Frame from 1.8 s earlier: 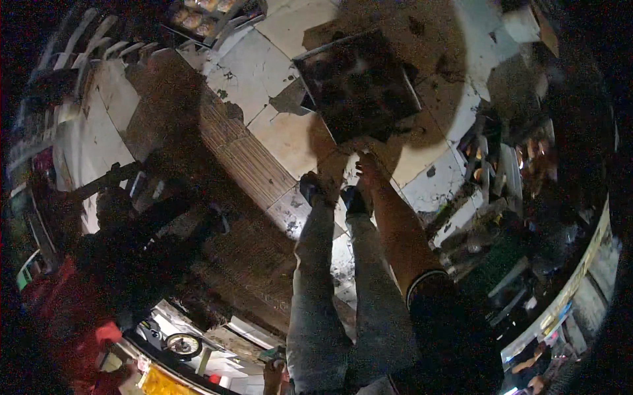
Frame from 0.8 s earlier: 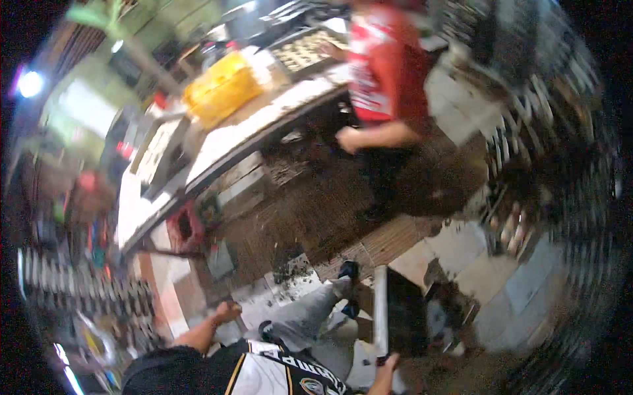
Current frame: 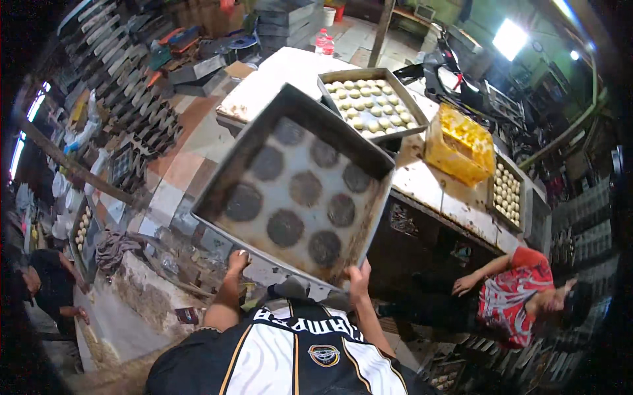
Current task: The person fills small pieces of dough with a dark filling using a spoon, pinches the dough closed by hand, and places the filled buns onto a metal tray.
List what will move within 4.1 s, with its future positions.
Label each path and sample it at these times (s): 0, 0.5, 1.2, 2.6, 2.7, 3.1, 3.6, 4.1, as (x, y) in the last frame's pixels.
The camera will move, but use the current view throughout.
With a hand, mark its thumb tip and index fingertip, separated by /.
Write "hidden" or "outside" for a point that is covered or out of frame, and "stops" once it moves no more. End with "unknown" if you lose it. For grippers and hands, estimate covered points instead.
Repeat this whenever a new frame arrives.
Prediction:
metal baking tray with dark round marks: (297, 188) (243, 103) (257, 83) (252, 92) stops
metal spoon: hidden hidden hidden (449, 154) (446, 154) (443, 154) (456, 125) (441, 136)
pale dough ball: (243, 256) (217, 226) (271, 113) (369, 125) (364, 125) (364, 119) (445, 141) (432, 127)
left hand: (245, 250)/(247, 249) (214, 220)/(215, 220) (277, 115)/(280, 114) (374, 122)/(371, 123) (370, 120)/(368, 124) (369, 117)/(366, 116) (451, 137)/(448, 140) (426, 103)/(436, 125)
right hand: (347, 265)/(346, 251) (270, 123)/(285, 109) (285, 95)/(287, 99) (457, 151)/(456, 153) (456, 152)/(455, 154) (453, 155)/(452, 154) (460, 131)/(461, 128) (447, 151)/(448, 140)

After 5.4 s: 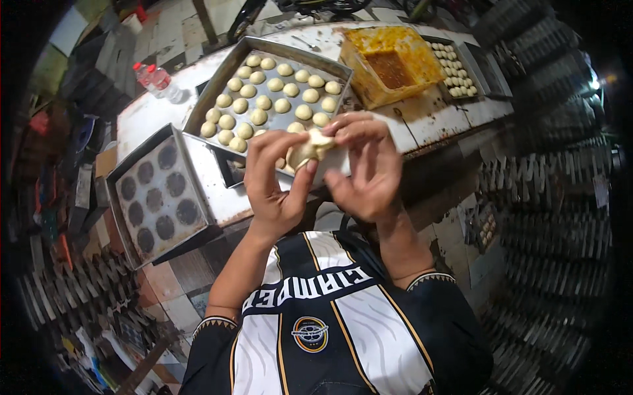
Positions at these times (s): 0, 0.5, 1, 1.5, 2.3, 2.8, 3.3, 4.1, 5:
metal spoon: (404, 120) (404, 120) (404, 120) (404, 120) (404, 120) (404, 120) (404, 120) (397, 81) (393, 68)
pale dough ball: (311, 148) (331, 140) hidden hidden hidden (172, 186) stops
pale dough ball: hidden hidden (296, 131) (285, 138) (195, 279) (179, 257) (293, 190) (347, 142) (394, 91)
left hand: (307, 152)/(299, 130) (353, 127)/(354, 120) (306, 127)/(294, 123) (289, 132)/(280, 130) (193, 273)/(189, 268) (182, 251)/(178, 247) (304, 191)/(303, 177) (355, 143)/(345, 133) (402, 88)/(395, 86)
right hand: (322, 174)/(334, 139) (366, 131)/(358, 116) (377, 147)/(378, 142) (383, 143)/(384, 138) (172, 191)/(163, 184) (174, 175)/(161, 165) (403, 134)/(412, 130) (401, 74)/(400, 76) (407, 73)/(403, 71)

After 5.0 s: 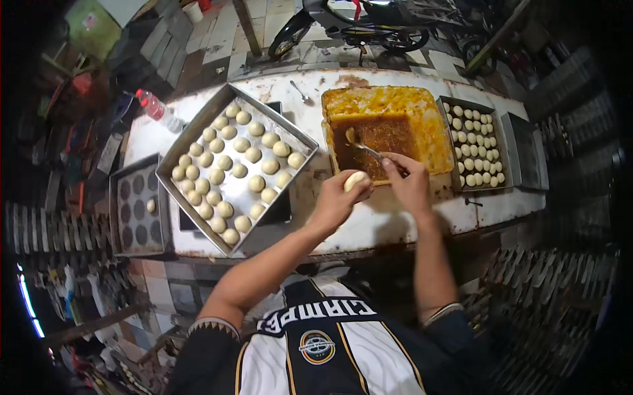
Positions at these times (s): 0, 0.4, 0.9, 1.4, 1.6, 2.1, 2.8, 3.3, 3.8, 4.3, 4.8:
metal spoon: (370, 150) (388, 180) (387, 213) (390, 221) stops
pale dough ball: (356, 183) (361, 172) (301, 187) (232, 235) (197, 262) (177, 256) (199, 223) (197, 233) (192, 238) (189, 239) (186, 248)
left hand: (366, 182)/(364, 175) (332, 140)/(362, 152) (267, 175)/(306, 168) (239, 256)/(239, 209) (193, 275)/(204, 239) (167, 258)/(165, 243) (194, 239)/(205, 203) (190, 232)/(196, 219) (181, 240)/(175, 216) (183, 237)/(189, 224) (189, 251)/(181, 224)
right hand: (386, 159)/(384, 155) (410, 190)/(404, 176) (389, 231)/(391, 217) (254, 261)/(272, 220) (201, 278)/(212, 241) (192, 257)/(194, 246) (206, 236)/(209, 208) (200, 238)/(201, 231) (199, 238)/(200, 229) (191, 250)/(182, 235) (192, 250)/(186, 235)

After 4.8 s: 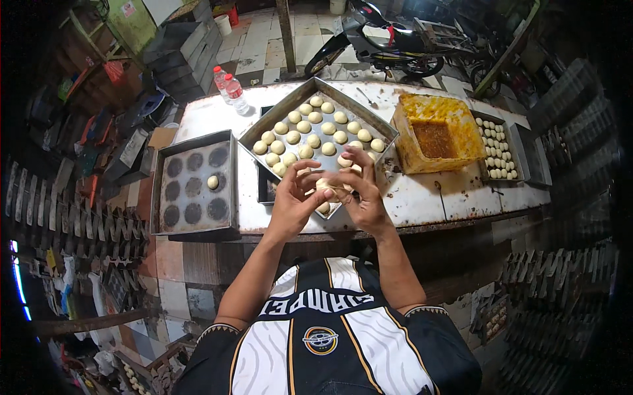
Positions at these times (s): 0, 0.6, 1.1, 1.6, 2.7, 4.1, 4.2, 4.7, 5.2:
metal spoon: (441, 198) (441, 198) (441, 198) (441, 198) (441, 198) (441, 198) (439, 197) (448, 136) (434, 148)
pale dough ball: (325, 187) (356, 192) (420, 216) hidden (198, 204) (214, 209) stops
pale dough ball: (347, 161) (347, 161) (347, 161) hidden (201, 268) (328, 183) (345, 181) (353, 177) (335, 204)
left hand: (330, 188)/(321, 165) (361, 179)/(366, 162) (370, 180)/(375, 186) (347, 163)/(341, 155) (196, 261)/(198, 260) (338, 176)/(339, 174) (357, 175)/(356, 171) (361, 169)/(357, 165) (342, 193)/(338, 191)
right hand: (334, 187)/(332, 171) (364, 190)/(357, 181) (413, 213)/(418, 209) (409, 215)/(410, 213) (208, 202)/(195, 196) (439, 208)/(445, 205) (436, 208)/(441, 207) (452, 143)/(450, 142) (437, 145)/(436, 146)

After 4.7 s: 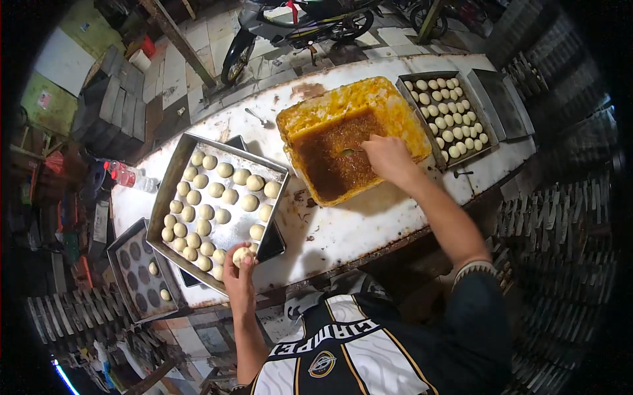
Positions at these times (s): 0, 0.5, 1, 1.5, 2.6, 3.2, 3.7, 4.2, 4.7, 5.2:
metal spoon: (358, 150) (353, 156) (355, 155) (370, 154) (347, 217) (386, 221) stops
pale dough ball: (243, 257) (238, 286) (274, 238) (363, 195) (288, 209) (297, 232) (267, 295) (202, 349) (198, 338) (202, 327)
left hand: (244, 253)/(243, 243) (237, 279)/(238, 272) (287, 232)/(279, 219) (348, 175)/(361, 177) (260, 192)/(295, 188) (312, 234)/(295, 196) (273, 294)/(271, 249) (205, 346)/(210, 315) (213, 325)/(195, 316) (221, 329)/(211, 289)
right hand: (373, 148)/(370, 147) (361, 147)/(361, 146) (367, 147)/(362, 144) (385, 165)/(382, 150) (370, 224)/(362, 216) (364, 226)/(375, 201) (294, 289)/(291, 251) (231, 327)/(232, 313) (223, 316)/(216, 305) (225, 314)/(221, 303)

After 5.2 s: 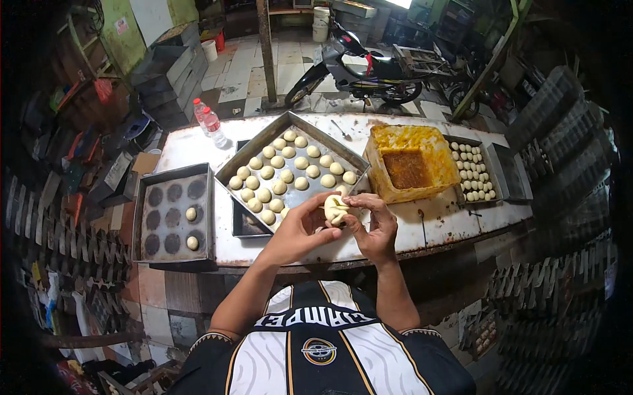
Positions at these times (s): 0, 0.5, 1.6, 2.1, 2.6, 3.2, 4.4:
left hand: (339, 225)/(340, 192) (334, 212)/(336, 192) (330, 208)/(334, 202) (331, 208)/(333, 208) (330, 208)/(336, 201) (339, 212)/(338, 206) (342, 211)/(349, 187)
right hand: (343, 217)/(352, 200) (341, 218)/(348, 196) (343, 209)/(345, 203) (346, 210)/(346, 204) (338, 217)/(342, 201) (345, 228)/(357, 195) (356, 206)/(341, 203)

